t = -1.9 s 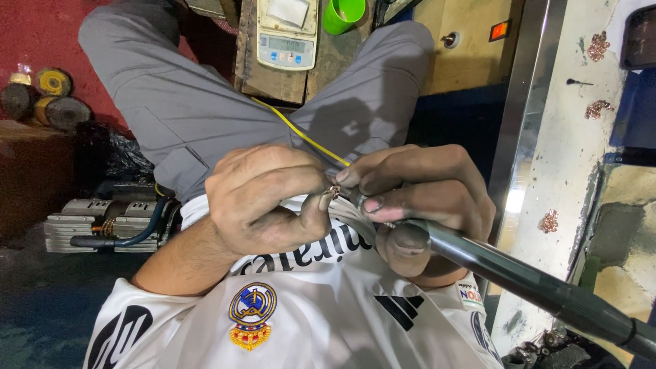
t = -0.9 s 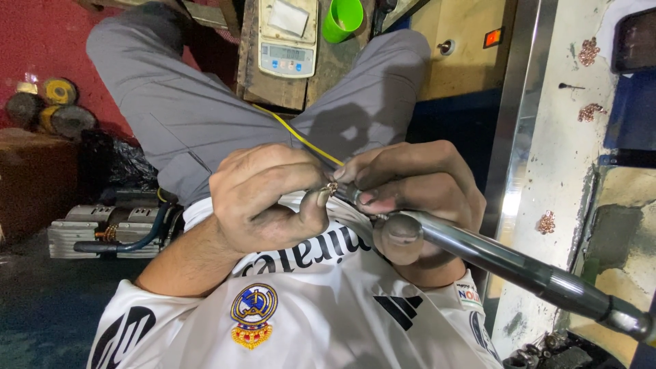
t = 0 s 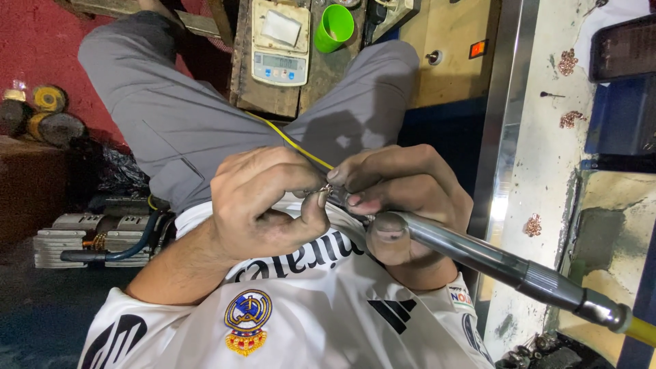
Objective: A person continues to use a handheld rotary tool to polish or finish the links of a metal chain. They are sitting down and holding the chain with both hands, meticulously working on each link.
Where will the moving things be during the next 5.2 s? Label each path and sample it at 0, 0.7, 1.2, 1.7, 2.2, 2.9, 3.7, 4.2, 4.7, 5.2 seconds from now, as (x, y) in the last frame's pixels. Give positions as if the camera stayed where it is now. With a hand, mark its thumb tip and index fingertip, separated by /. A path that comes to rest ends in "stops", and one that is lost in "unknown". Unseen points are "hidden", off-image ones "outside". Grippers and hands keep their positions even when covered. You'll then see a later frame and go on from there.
metal rotary tool handpiece with yellow cord: (477, 256) (471, 254) (465, 253) (471, 252) (471, 251) (473, 250) (471, 249) (470, 247) (440, 206) (401, 214)
thin needle file: (191, 167) (186, 168) (188, 165) (192, 164) hidden hidden hidden hidden (174, 169) hidden
left hand: (321, 184)/(316, 187) (320, 188)/(316, 189) (318, 189)/(315, 192) (319, 191)/(318, 192) (322, 194)/(320, 192) (327, 198)/(323, 188) (326, 197)/(322, 189) (325, 197)/(322, 188) (310, 183)/(304, 182) (315, 186)/(315, 186)
right hand: (391, 220)/(361, 199) (383, 219)/(356, 200) (386, 225)/(357, 202) (389, 223)/(360, 202) (390, 222)/(359, 204) (392, 219)/(359, 203) (390, 219)/(359, 203) (393, 220)/(361, 199) (418, 204)/(377, 192) (328, 196)/(367, 203)

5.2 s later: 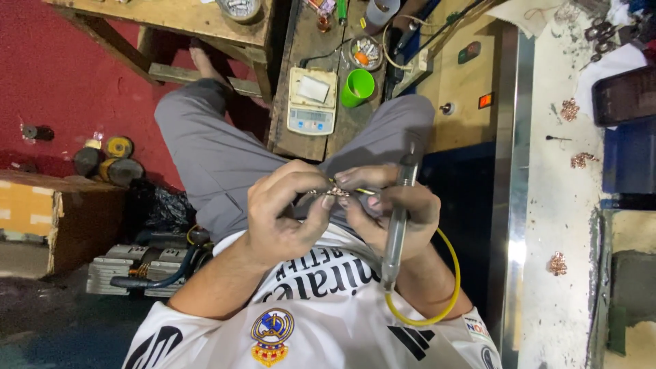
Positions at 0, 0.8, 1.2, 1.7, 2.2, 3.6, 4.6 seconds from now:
metal rotary tool handpiece with yellow cord: (400, 215) (420, 200) (404, 226) (475, 266) (511, 257) (457, 259) (458, 257)
copper-coloured link chain: (336, 192) (329, 186) (323, 193) (318, 185) (323, 195) (332, 208) (335, 211)
left hand: (330, 190)/(330, 191) (328, 187)/(332, 181) (321, 190)/(323, 187) (317, 187)/(319, 184) (330, 196)/(329, 195) (328, 205)/(326, 205) (330, 207)/(329, 208)
right hand: (340, 201)/(371, 205) (347, 180)/(393, 165) (338, 207)/(385, 204) (433, 241)/(426, 217) (435, 236)/(404, 213) (385, 230)/(365, 215) (388, 223)/(363, 219)

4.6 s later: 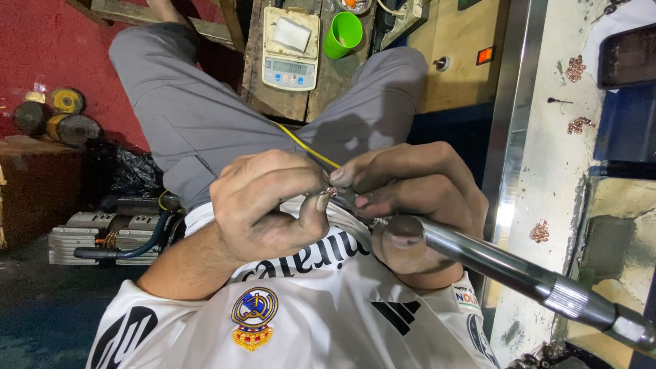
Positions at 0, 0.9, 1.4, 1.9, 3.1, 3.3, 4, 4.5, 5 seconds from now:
metal rotary tool handpiece with yellow cord: (494, 264) (498, 265) (496, 263) (494, 262) (482, 259) (481, 259) (482, 263) (486, 263) (481, 261)

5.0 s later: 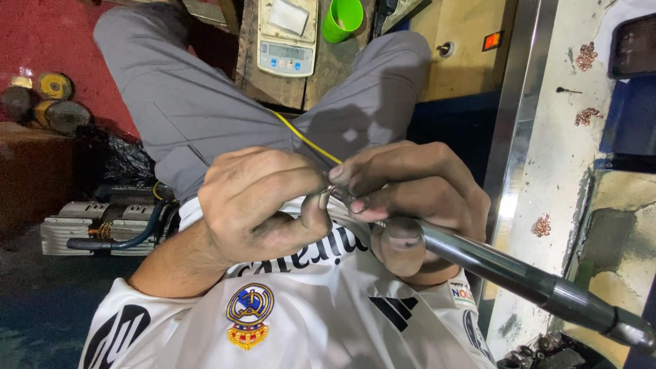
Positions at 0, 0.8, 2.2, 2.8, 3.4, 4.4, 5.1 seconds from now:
metal rotary tool handpiece with yellow cord: (496, 266) (495, 263) (515, 253) (414, 200) (440, 164) (478, 226) (499, 254)
copper-coloured link chain: (330, 189) (333, 188) (323, 177) (317, 166) (323, 175) (319, 175) (319, 190)
left hand: (325, 194)/(323, 184) (326, 192)/(324, 185) (322, 175)/(321, 171) (327, 170)/(324, 160) (321, 176)/(323, 168) (317, 177)/(312, 171) (317, 187)/(314, 185)
right hand: (406, 231)/(367, 205) (409, 226)/(367, 203) (454, 235)/(400, 194) (342, 178)/(379, 191) (352, 177)/(403, 129) (486, 236)/(449, 215) (416, 239)/(379, 202)

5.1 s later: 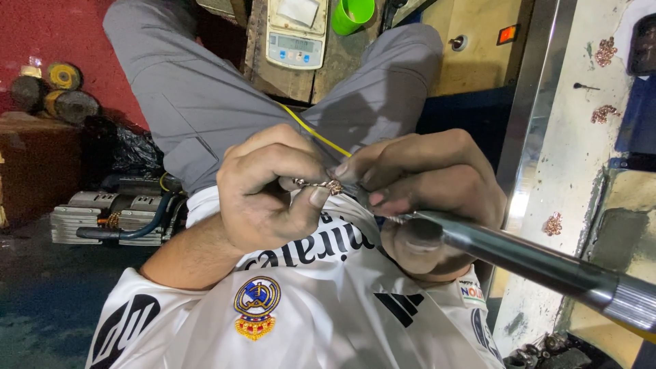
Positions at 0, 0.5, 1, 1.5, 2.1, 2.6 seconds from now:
metal rotary tool handpiece with yellow cord: (518, 256) (511, 259) (504, 254) stops
right hand: (432, 239)/(391, 199) (412, 228)/(380, 203) (401, 220)/(377, 202) (404, 222)/(379, 202) stops

